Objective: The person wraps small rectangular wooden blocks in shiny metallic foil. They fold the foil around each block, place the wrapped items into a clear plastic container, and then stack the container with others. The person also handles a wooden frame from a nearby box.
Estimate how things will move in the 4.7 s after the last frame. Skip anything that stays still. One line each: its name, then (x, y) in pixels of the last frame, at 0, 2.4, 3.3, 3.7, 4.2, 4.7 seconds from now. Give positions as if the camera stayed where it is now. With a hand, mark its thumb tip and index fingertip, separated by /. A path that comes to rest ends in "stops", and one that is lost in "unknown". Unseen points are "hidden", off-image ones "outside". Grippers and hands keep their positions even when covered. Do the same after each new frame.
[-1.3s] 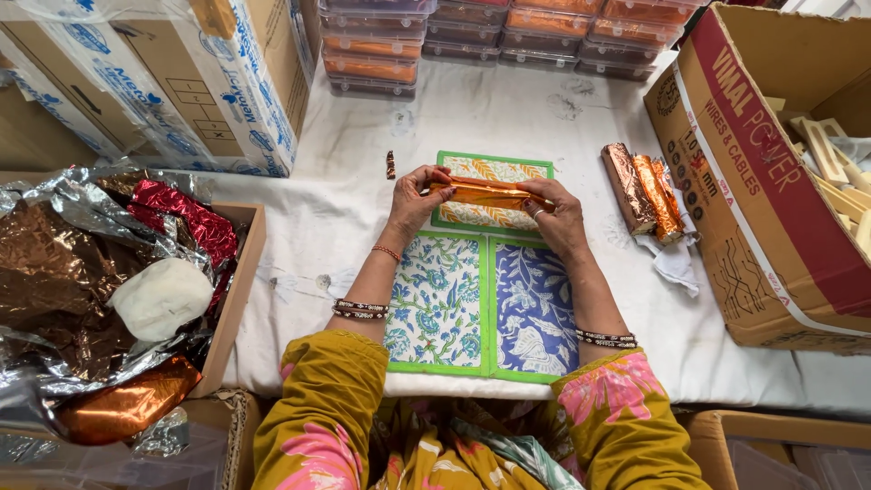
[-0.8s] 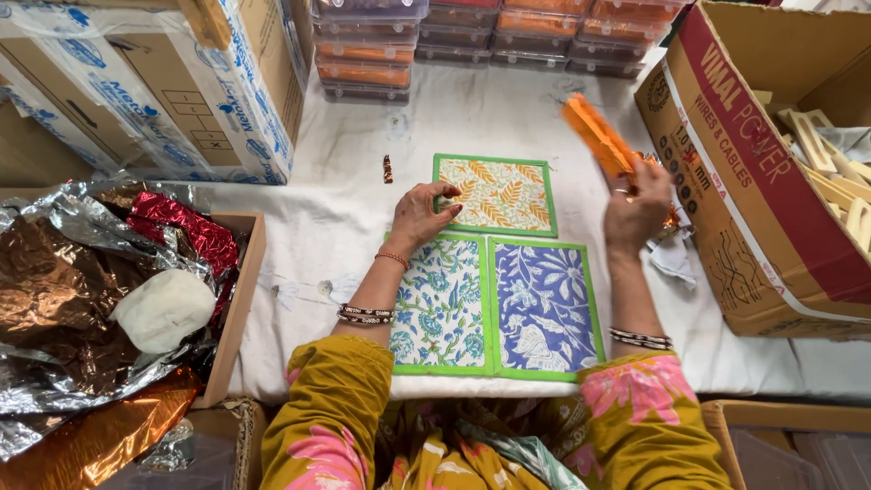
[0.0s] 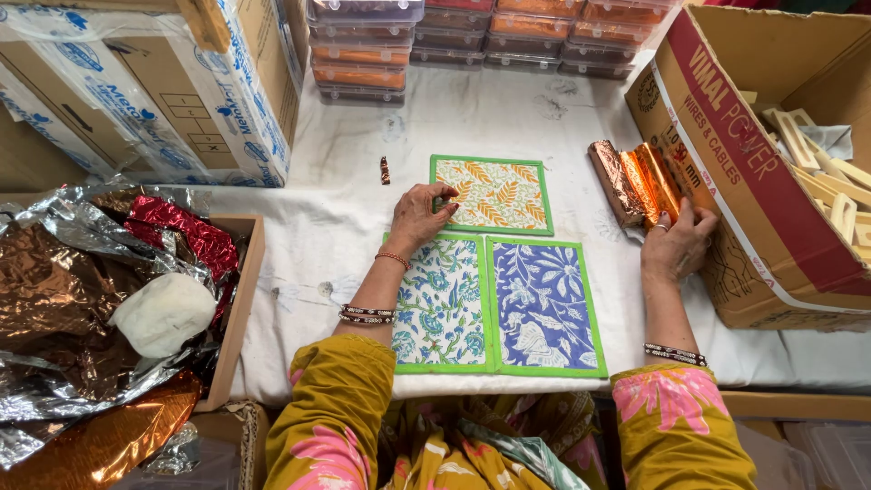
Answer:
clear plastic hinged container: hidden hidden hidden hidden (559, 210) (501, 199)
left hand: (456, 208)/(455, 197) (460, 211)/(459, 201) (460, 208)/(460, 197) (463, 208)/(462, 197) (459, 191)/(457, 191) (452, 180)/(442, 157)
right hand: (662, 216)/(684, 199) outside (782, 375)/(762, 378) outside/(856, 286) (606, 194)/(602, 180) (544, 185)/(536, 177)

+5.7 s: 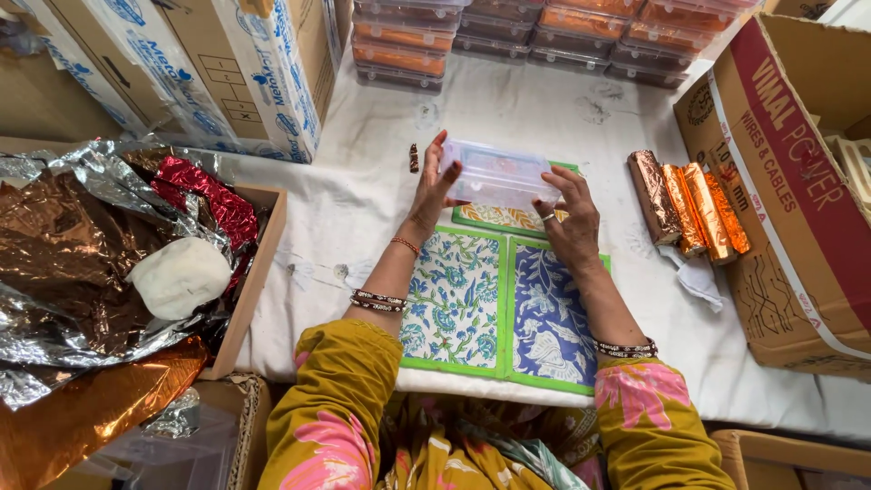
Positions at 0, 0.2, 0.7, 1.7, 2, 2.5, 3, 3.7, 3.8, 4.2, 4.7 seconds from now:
clear plastic hinged container: (499, 177) (506, 179) (512, 187) (511, 196) (518, 192) (531, 178) stops
left hand: (456, 162)/(443, 132) (488, 192)/(457, 132) (493, 213)/(467, 135) (465, 162)/(460, 169) (465, 165)/(446, 163) (479, 182)/(476, 163) (479, 183)/(475, 164) (478, 183)/(477, 168) stops
right hand: (531, 199)/(543, 173) (543, 191)/(551, 176) (555, 187)/(559, 180) (552, 194)/(565, 182) (555, 200)/(568, 189) (633, 186)/(636, 183) (645, 217)/(663, 200) (685, 210)/(693, 205) (706, 217)/(715, 209) (701, 228)/(717, 216) (714, 217)/(724, 211)

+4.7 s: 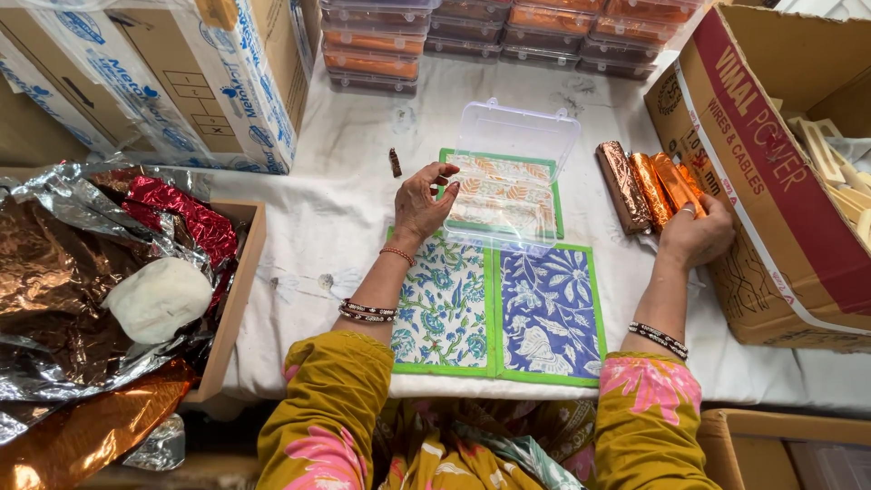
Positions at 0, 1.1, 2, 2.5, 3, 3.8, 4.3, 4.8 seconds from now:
orange foil-wrapped bundle of wooden pieces: (679, 191) (504, 188) (482, 182) (499, 177) (506, 172) (502, 183) (489, 170) (474, 154)
clear plastic hinged container: (509, 176) (509, 176) (509, 176) (509, 176) (509, 176) (509, 176) (509, 176) (569, 150)
left hand: (458, 184)/(458, 172) (469, 181)/(468, 160) (440, 162)/(441, 163) (440, 160)/(444, 158) (465, 181)/(463, 153) (461, 190)/(459, 155) (447, 171)/(448, 156) (432, 169)/(429, 159)
right hand: (689, 205)/(698, 199) (564, 187)/(556, 181) (524, 213)/(522, 175) (540, 202)/(538, 174) (549, 196)/(544, 185) (549, 189)/(546, 172) (564, 177)/(569, 161) (586, 192)/(593, 183)

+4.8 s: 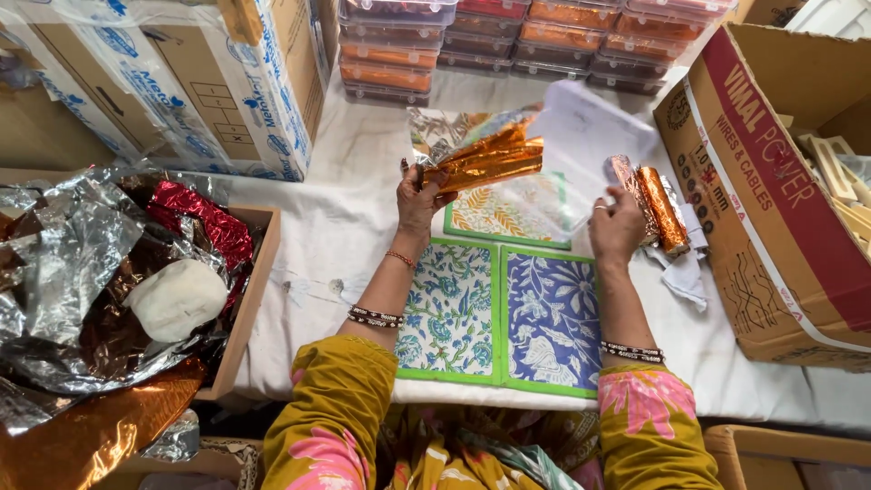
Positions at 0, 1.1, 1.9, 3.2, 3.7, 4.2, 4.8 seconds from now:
orange foil-wrapped bundle of wooden pieces: (486, 163) (494, 218) (476, 229) (485, 225) (490, 229) stops
clear plastic hinged container: (578, 161) (628, 166) stops
left hand: (443, 177)/(440, 168) (474, 208)/(469, 196) (453, 188)/(444, 191) (466, 190)/(461, 176) (498, 225)/(501, 216) (483, 242)/(493, 213) (506, 269)/(500, 244)
right hand: (595, 202)/(602, 193) (517, 236)/(518, 204) (505, 239)/(512, 225) (503, 245)/(494, 215) (508, 249)/(501, 215) (509, 253)/(504, 217) (498, 255)/(499, 219)

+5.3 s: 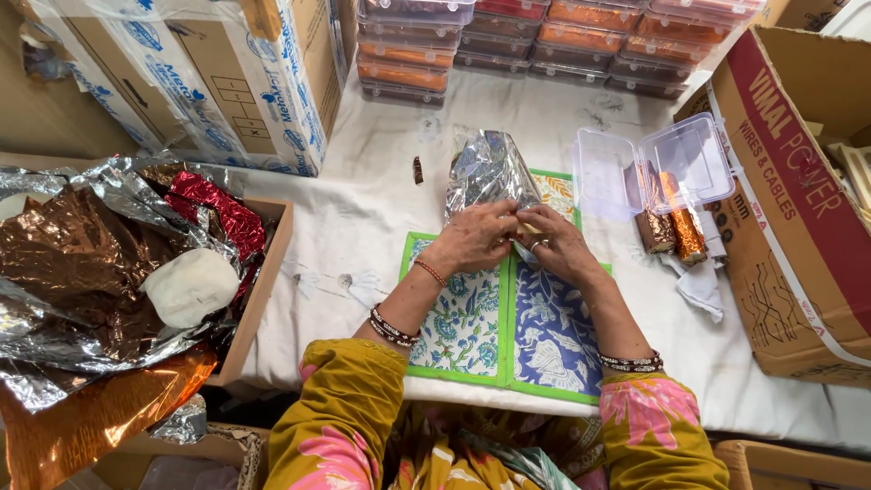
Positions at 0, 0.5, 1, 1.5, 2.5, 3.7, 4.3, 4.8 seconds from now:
left hand: (509, 246)/(512, 236) (502, 224)/(496, 216) (490, 212)/(486, 211) (499, 232)/(502, 219) (481, 238)/(496, 217) (477, 214)/(475, 200) (469, 175)/(481, 160) (478, 227)/(486, 208)
right hand: (519, 242)/(516, 216) (541, 246)/(518, 217) (529, 229)/(526, 216) (532, 230)/(528, 217) (526, 240)/(526, 225) (543, 215)/(546, 233) (543, 215)/(544, 231) (547, 213)/(547, 223)

